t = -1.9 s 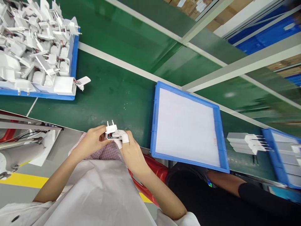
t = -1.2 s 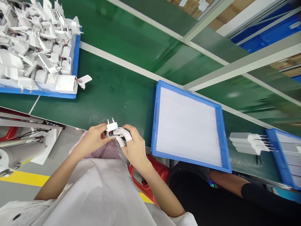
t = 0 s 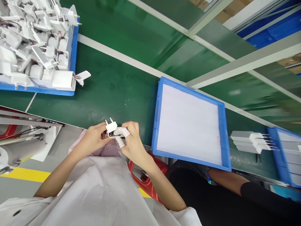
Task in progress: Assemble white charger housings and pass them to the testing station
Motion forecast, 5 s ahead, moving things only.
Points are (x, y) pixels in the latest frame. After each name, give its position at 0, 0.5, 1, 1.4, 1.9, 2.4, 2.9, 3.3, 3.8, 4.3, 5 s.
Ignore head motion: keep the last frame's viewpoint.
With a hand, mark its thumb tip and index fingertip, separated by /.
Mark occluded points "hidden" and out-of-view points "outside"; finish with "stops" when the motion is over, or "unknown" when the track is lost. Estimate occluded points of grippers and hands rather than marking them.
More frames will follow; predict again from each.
white two-pin charger: (113, 131) (114, 131) (114, 131) (114, 131) (115, 130) (124, 147) (130, 154) (124, 138) (117, 128) (118, 128) (121, 131)
left hand: (115, 136)/(112, 134) (115, 135)/(112, 134) (115, 135)/(112, 134) (114, 136)/(112, 134) (115, 136)/(115, 130) (127, 154)/(128, 145) (135, 165)/(128, 155) (128, 146)/(126, 136) (120, 132)/(120, 129) (121, 126)/(126, 126) (123, 125)/(128, 126)
right hand: (119, 134)/(115, 134) (120, 135)/(116, 131) (122, 134)/(118, 131) (122, 134)/(120, 131) (115, 137)/(119, 128) (135, 150)/(137, 148) (143, 161)/(144, 166) (132, 145)/(133, 144) (125, 133)/(121, 128) (125, 134)/(117, 129) (128, 130)/(126, 128)

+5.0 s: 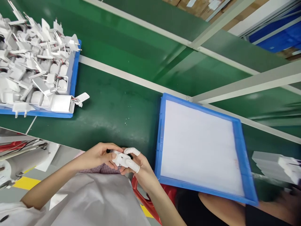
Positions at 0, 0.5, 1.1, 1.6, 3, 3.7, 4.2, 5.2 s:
white two-pin charger: (119, 159) (118, 157) (119, 160) (118, 159) (123, 159) (123, 158) (125, 159) (123, 160)
right hand: (125, 158)/(124, 153) (123, 156)/(125, 153) (126, 161)/(124, 155) (124, 162)/(122, 159) (122, 163)/(125, 153) (128, 164)/(123, 160) (129, 160)/(128, 156) (124, 166)/(125, 158)

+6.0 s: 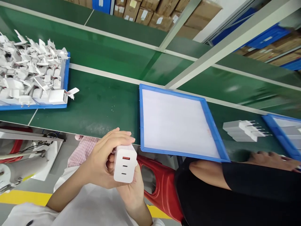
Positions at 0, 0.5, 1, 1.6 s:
white two-pin charger: (125, 163) (118, 164) (115, 140) (112, 137)
left hand: (133, 175)/(132, 142) (124, 158)/(119, 141) (118, 143)/(115, 129) (116, 142)/(110, 125)

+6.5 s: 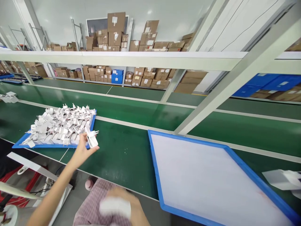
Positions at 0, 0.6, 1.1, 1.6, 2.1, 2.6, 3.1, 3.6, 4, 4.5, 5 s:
white two-pin charger: (92, 139) (115, 171) (114, 170) stops
left hand: (98, 146)/(93, 136) (115, 179)/(113, 162) (109, 168)/(107, 168) (109, 168)/(106, 170) (110, 169)/(106, 171) (106, 177)/(103, 169) (110, 171)/(111, 172) (116, 160)/(112, 166) (113, 174)/(115, 172) (113, 166)/(119, 167) (114, 163)/(119, 165)
right hand: (105, 194)/(104, 179) (120, 175)/(117, 168) (119, 176)/(116, 167) (119, 176)/(114, 167) (118, 173)/(115, 166) (118, 174)/(117, 167) (120, 174)/(121, 162) (116, 173)/(115, 162) (117, 171)/(114, 163) (117, 173)/(113, 165) (116, 167)/(119, 168)

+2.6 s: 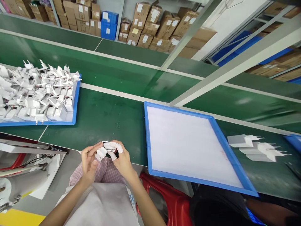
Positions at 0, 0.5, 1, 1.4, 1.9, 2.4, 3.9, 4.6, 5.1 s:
white two-pin charger: (107, 148) (107, 148) (106, 147) (104, 146) (105, 146) (106, 146) (105, 146) (123, 175) (128, 178)
left hand: (97, 157)/(93, 149) (102, 151)/(102, 151) (107, 139)/(103, 144) (104, 151)/(106, 148) (105, 145)/(111, 143) (106, 142)/(111, 142) (103, 155)/(104, 139) (128, 189)/(110, 145) (127, 184)/(120, 157)
right hand: (110, 150)/(109, 144) (112, 150)/(113, 139) (108, 152)/(106, 142) (109, 149)/(105, 142) (109, 151)/(105, 144) (108, 145)/(111, 144) (107, 150)/(105, 144) (133, 167)/(125, 150) (125, 182)/(135, 172)

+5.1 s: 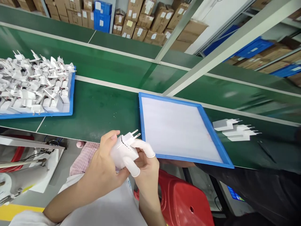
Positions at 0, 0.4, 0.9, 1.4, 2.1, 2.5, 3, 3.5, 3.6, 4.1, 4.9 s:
white two-pin charger: (124, 152) (128, 154) (129, 161) (130, 162) (127, 155) (120, 149) (119, 145) (119, 148) (116, 144) (105, 130) (105, 132)
left hand: (123, 159)/(117, 133) (129, 162)/(124, 144) (125, 170)/(127, 144) (122, 167)/(130, 149) (122, 159)/(127, 148) (117, 157)/(124, 144) (123, 153)/(118, 137) (115, 151)/(119, 133) (114, 148)/(116, 129) (102, 131)/(106, 129) (104, 127)/(106, 130)
right hand: (121, 155)/(130, 146) (125, 158)/(134, 151) (135, 153)/(141, 145) (141, 151)/(141, 146) (136, 144)/(139, 140) (128, 140)/(134, 134) (122, 152)/(126, 145) (120, 158)/(118, 151) (116, 155)/(114, 149) (108, 135)/(105, 133) (109, 130)/(111, 130)

